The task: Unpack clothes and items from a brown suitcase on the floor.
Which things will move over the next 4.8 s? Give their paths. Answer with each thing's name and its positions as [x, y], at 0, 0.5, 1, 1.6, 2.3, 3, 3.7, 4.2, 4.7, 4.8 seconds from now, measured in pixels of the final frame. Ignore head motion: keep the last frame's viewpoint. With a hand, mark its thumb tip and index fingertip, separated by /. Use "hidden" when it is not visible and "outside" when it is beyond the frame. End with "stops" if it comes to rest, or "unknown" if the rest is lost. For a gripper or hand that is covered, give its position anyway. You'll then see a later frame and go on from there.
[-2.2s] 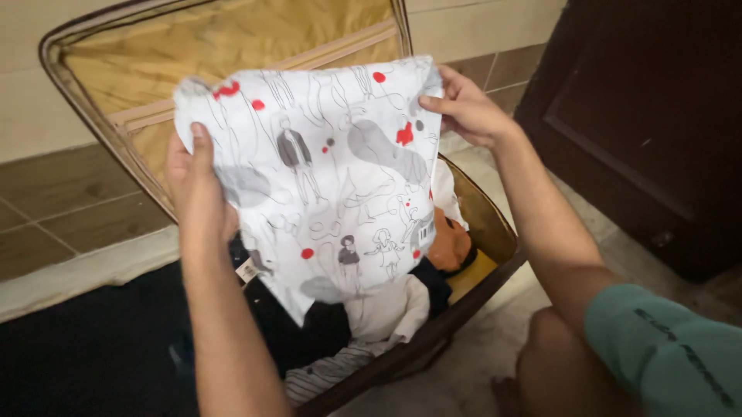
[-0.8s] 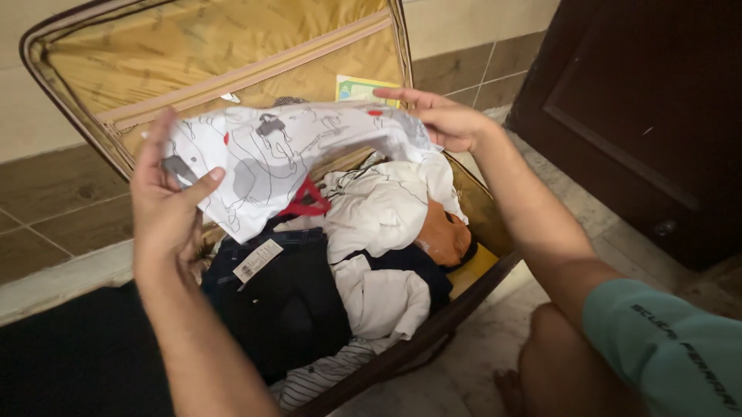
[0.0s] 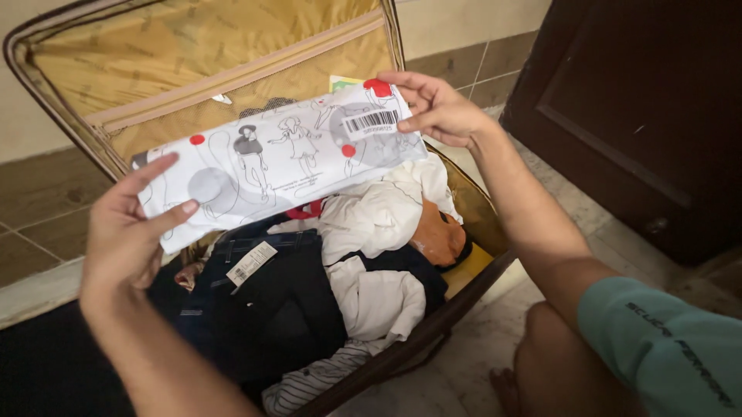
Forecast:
left hand: [192, 211]/[170, 159] [196, 219]/[173, 159] [198, 239]/[193, 187] [209, 212]/[199, 165] [196, 200]/[179, 156] [205, 202]/[191, 162] stops
right hand: [402, 129]/[377, 78] [401, 115]/[384, 66] [408, 126]/[385, 91] [396, 120]/[383, 87] [394, 114]/[382, 87] [392, 119]/[382, 98] stops

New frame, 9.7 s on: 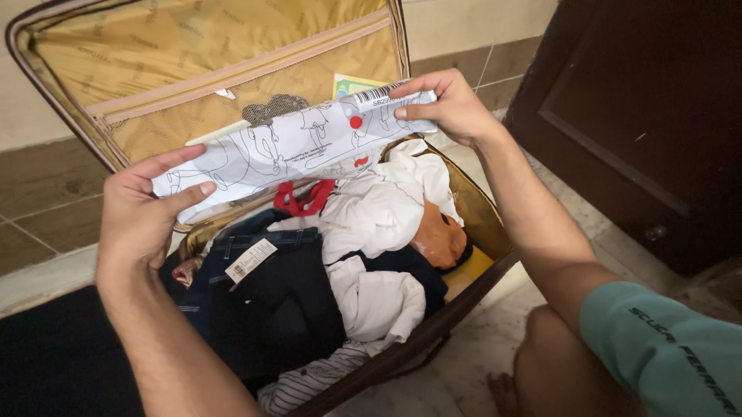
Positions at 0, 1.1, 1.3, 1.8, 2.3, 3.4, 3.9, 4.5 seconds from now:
left hand: [213, 190]/[201, 149] [217, 190]/[205, 149] [217, 191]/[205, 149] [223, 190]/[213, 149] [228, 189]/[219, 149] [213, 192]/[201, 149] [216, 193]/[191, 130] [192, 165]/[168, 125]
right hand: [400, 114]/[392, 94] [400, 117]/[392, 99] [399, 117]/[391, 99] [397, 119]/[388, 102] [395, 121]/[386, 104] [399, 114]/[390, 96] [404, 95]/[392, 68] [399, 118]/[386, 71]

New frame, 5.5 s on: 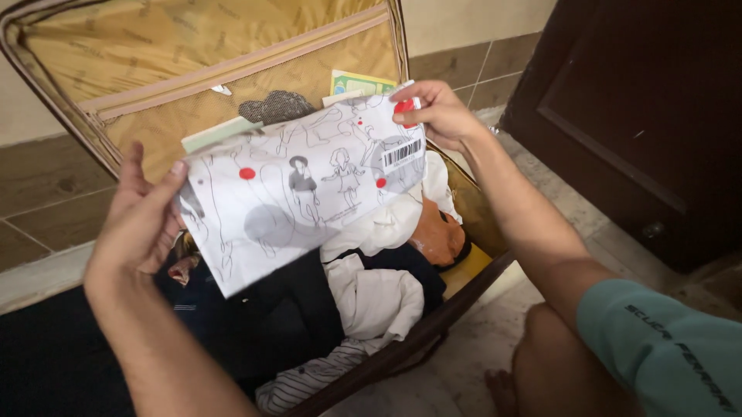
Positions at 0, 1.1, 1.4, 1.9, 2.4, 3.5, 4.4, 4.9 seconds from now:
white printed tote bag with red handles: [304, 185] [299, 209] [305, 220] [281, 185] [305, 173] [257, 115] [268, 153] [303, 167]
left hand: [185, 166]/[144, 141] [209, 213]/[201, 170] [214, 217]/[202, 169] [171, 160]/[152, 162] [201, 164]/[208, 158] [169, 158]/[163, 140] [131, 160]/[150, 159] [214, 209]/[224, 192]
right hand: [399, 120]/[391, 96] [386, 141]/[370, 121] [384, 136]/[373, 124] [393, 117]/[399, 114] [426, 58]/[414, 63] [381, 116]/[377, 109] [385, 114]/[381, 97] [390, 97]/[385, 97]

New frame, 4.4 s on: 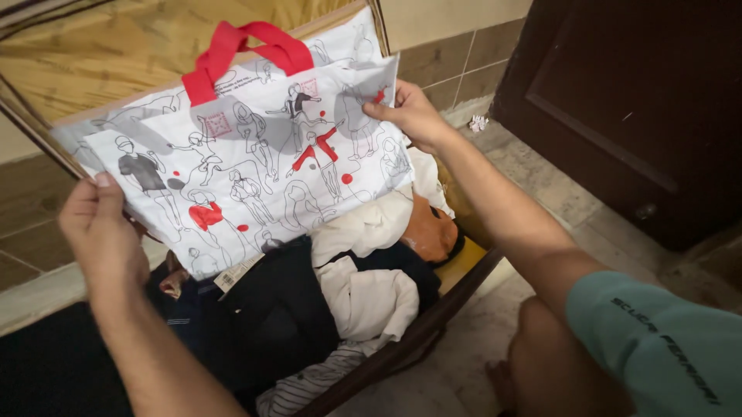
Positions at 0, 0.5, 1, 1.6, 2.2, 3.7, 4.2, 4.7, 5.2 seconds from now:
white printed tote bag with red handles: [249, 156] [287, 169] [278, 172] [242, 88] [188, 109] [301, 138] [305, 147] [294, 154] [314, 191]
left hand: [107, 173]/[127, 171] [198, 217]/[208, 199] [172, 203]/[175, 195] [70, 196]/[152, 134] [212, 135]/[167, 124] [313, 146]/[303, 154] [293, 167]/[274, 154] [283, 180]/[285, 160] [221, 151]/[302, 163]
right hand: [367, 108]/[362, 92] [371, 91]/[367, 91] [378, 109]/[367, 96] [389, 93]/[395, 89] [360, 153]/[355, 163] [327, 171]/[312, 122] [327, 158]/[315, 120] [326, 159]/[316, 140] [341, 152]/[342, 154]

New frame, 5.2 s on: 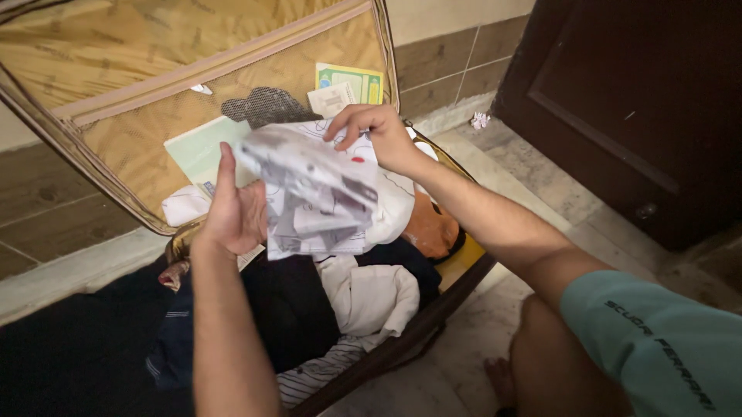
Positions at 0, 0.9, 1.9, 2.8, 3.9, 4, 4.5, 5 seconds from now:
white printed tote bag with red handles: [313, 188] [293, 140] [306, 156] [306, 148] [312, 146] [317, 130] [281, 120] [273, 152]
left hand: [220, 145]/[302, 158] [294, 180]/[278, 142] [284, 173]/[286, 156] [287, 164]/[269, 142] [307, 179]/[305, 164] [290, 159]/[296, 148] [226, 119]/[238, 103] [177, 138]/[237, 129]
right hand: [341, 149]/[343, 151] [327, 150]/[320, 118] [329, 150]/[314, 140] [350, 128]/[331, 94] [337, 119]/[339, 108] [347, 107]/[350, 95] [327, 132]/[328, 118] [314, 198]/[299, 179]

